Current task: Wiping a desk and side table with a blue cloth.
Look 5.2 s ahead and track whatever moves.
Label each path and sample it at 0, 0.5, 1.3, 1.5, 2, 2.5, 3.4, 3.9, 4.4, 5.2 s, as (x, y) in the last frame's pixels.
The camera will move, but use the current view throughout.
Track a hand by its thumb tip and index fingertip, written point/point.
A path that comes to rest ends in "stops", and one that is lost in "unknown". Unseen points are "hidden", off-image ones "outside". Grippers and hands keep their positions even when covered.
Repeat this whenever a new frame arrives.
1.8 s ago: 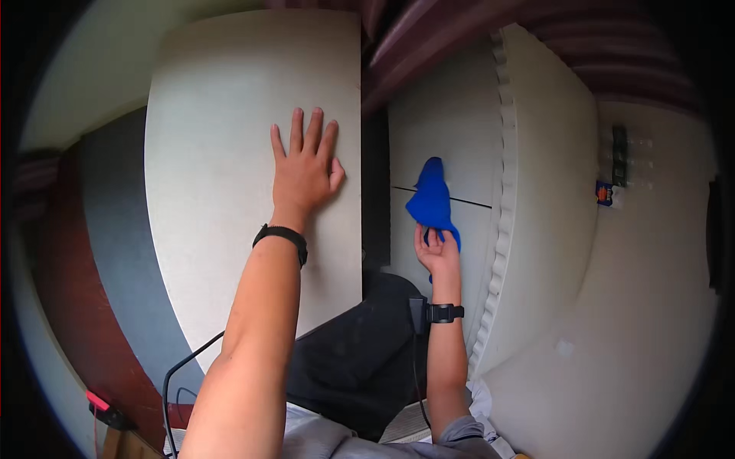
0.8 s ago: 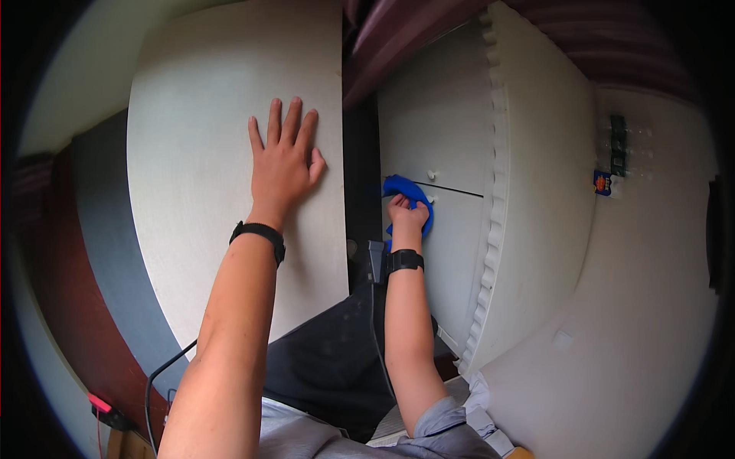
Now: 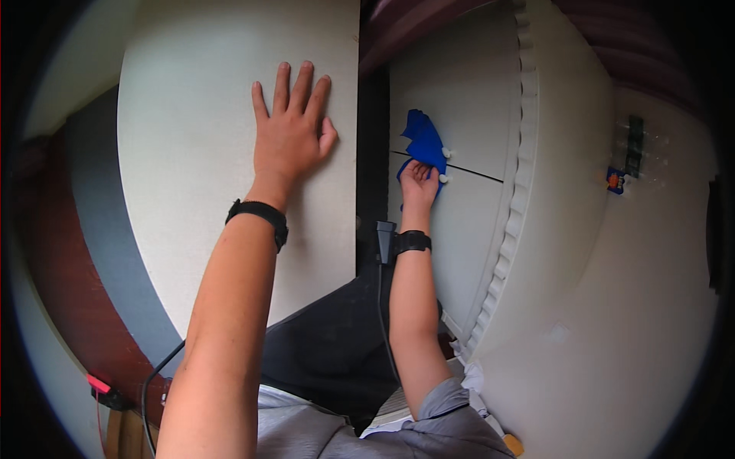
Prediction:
blue cloth: (424, 147) (390, 146) (392, 108) (420, 161) (445, 152) (567, 236) (545, 241) (515, 157) (517, 144) (532, 122)
left hand: (319, 119)/(325, 77) (313, 126)/(316, 80) (314, 121)/(319, 76) (320, 118)/(321, 75) (311, 124)/(312, 82) (326, 122)/(327, 82) (319, 125)/(321, 81) (313, 122)/(313, 78) (309, 114)/(310, 74) (314, 119)/(318, 78)
right hand: (437, 164)/(434, 160) (396, 162)/(395, 155) (413, 119)/(410, 109) (457, 181)/(441, 161) (465, 163)/(455, 148) (558, 250)/(568, 237) (579, 247)/(576, 226) (489, 180)/(537, 136) (479, 161)/(529, 118) (499, 138)/(530, 85)

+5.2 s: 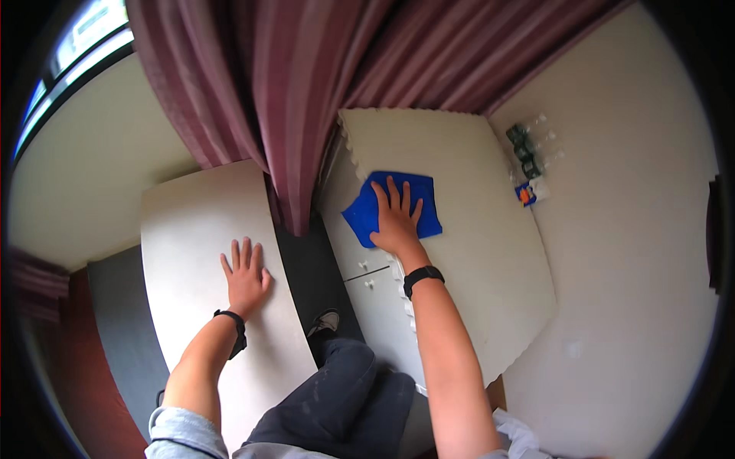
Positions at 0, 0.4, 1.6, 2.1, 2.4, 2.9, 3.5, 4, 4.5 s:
blue cloth: (393, 208) (397, 245) (363, 125) (365, 166) (394, 248) (406, 282) (386, 224) (363, 143) (405, 280)
left hand: (261, 272)/(255, 245) (265, 268)/(257, 243) (233, 262)/(224, 236) (230, 270)/(218, 243) (226, 263)/(216, 238) (234, 257)/(222, 233) (235, 265)/(222, 240) (232, 270)/(218, 244) (232, 263)/(219, 237)
right hand: (378, 234)/(375, 184) (386, 266)/(369, 234) (335, 132)/(330, 107) (346, 182)/(344, 145) (379, 271)/(384, 231) (396, 304)/(419, 273) (373, 248)/(396, 204) (334, 147)/(341, 116) (394, 291)/(394, 259)

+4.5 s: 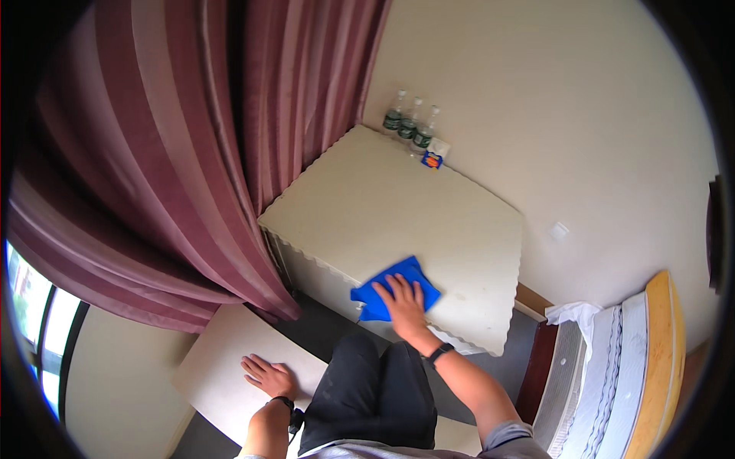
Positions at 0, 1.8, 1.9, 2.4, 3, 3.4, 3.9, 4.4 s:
blue cloth: (395, 291) (469, 322) (474, 319) (480, 278) (492, 220) (490, 222) (456, 272) (442, 298)
left hand: (273, 366)/(249, 356) (438, 344)/(467, 322) (450, 340)/(472, 313) (470, 285)/(473, 268) (486, 220)/(487, 209) (485, 222)/(486, 210) (442, 280)/(448, 261) (428, 306)/(434, 286)
right hand: (394, 304)/(377, 283) (461, 329)/(476, 310) (467, 322)/(480, 302) (472, 277)/(483, 261) unknown

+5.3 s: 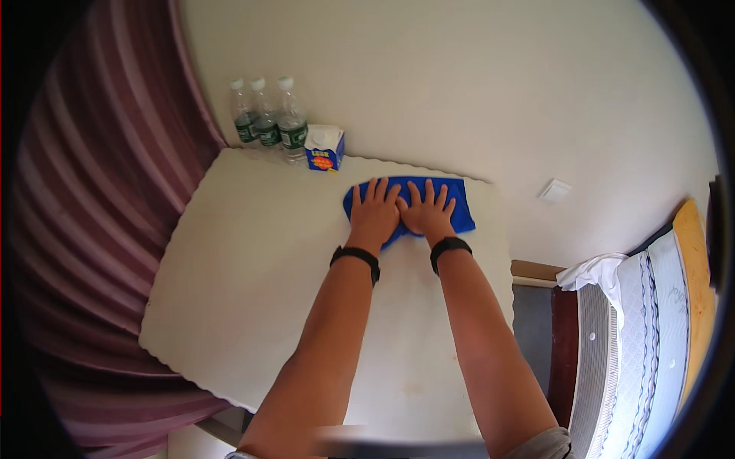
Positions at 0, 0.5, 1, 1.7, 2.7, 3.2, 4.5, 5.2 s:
blue cloth: (409, 207) (406, 201) (366, 321) (318, 344) (308, 226) (256, 345) (251, 278) (263, 199)
left hand: (395, 206)/(395, 186) (391, 200)/(390, 179) (345, 332)/(342, 303) (297, 350)/(294, 322) (285, 227)/(286, 204) (237, 349)/(235, 321) (232, 276)/(234, 249) (244, 196)/(248, 179)
right hand: (398, 199)/(412, 183) (395, 196)/(410, 180) (349, 324)/(366, 290) (300, 347)/(319, 315) (292, 224)/(307, 202) unknown

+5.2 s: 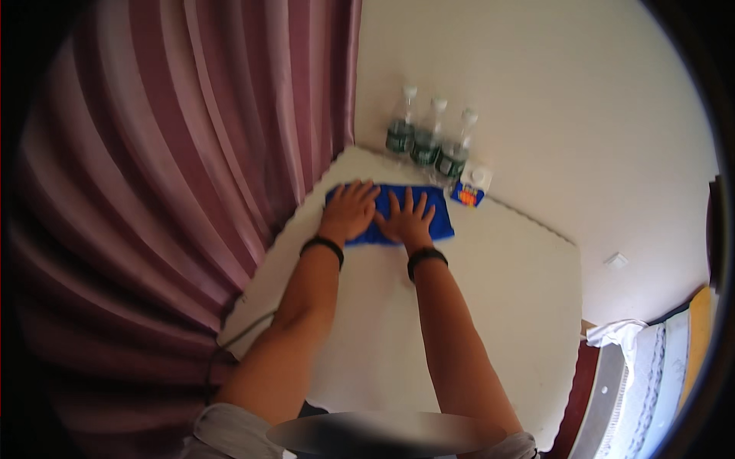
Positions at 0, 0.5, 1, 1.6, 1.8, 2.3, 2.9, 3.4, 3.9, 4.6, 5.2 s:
blue cloth: (389, 212) (355, 273) (341, 369) (341, 357) (330, 338) (296, 289) (298, 271) (297, 279) (307, 281) (314, 224) (319, 186)
left hand: (372, 204)/(375, 187) (338, 276)/(338, 251) (326, 378)/(319, 349) (335, 361)/(308, 328) (325, 346)/(296, 312) (294, 298)/(269, 267) (292, 279)/(266, 258) (305, 291)/(295, 265) (327, 315)/(315, 278) (336, 242)/(319, 215) (336, 196)/(322, 174)

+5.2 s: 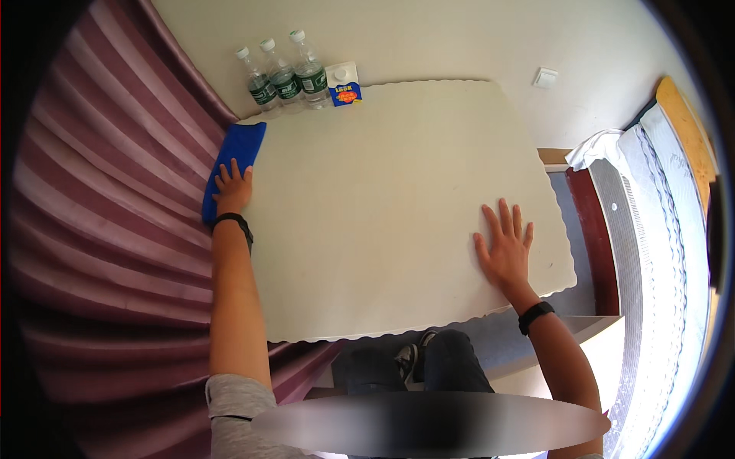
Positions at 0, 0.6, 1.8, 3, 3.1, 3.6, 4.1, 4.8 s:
blue cloth: (234, 169) (231, 167) (399, 255) (492, 252) (489, 258) (469, 254) (320, 309) (381, 294)
left hand: (250, 167)/(232, 159) (243, 168)/(228, 160) (432, 301)/(406, 254) (484, 297)/(506, 258) (483, 300)/(503, 263) (456, 307)/(472, 269) (339, 373)/(323, 350) (358, 299)/(352, 287)

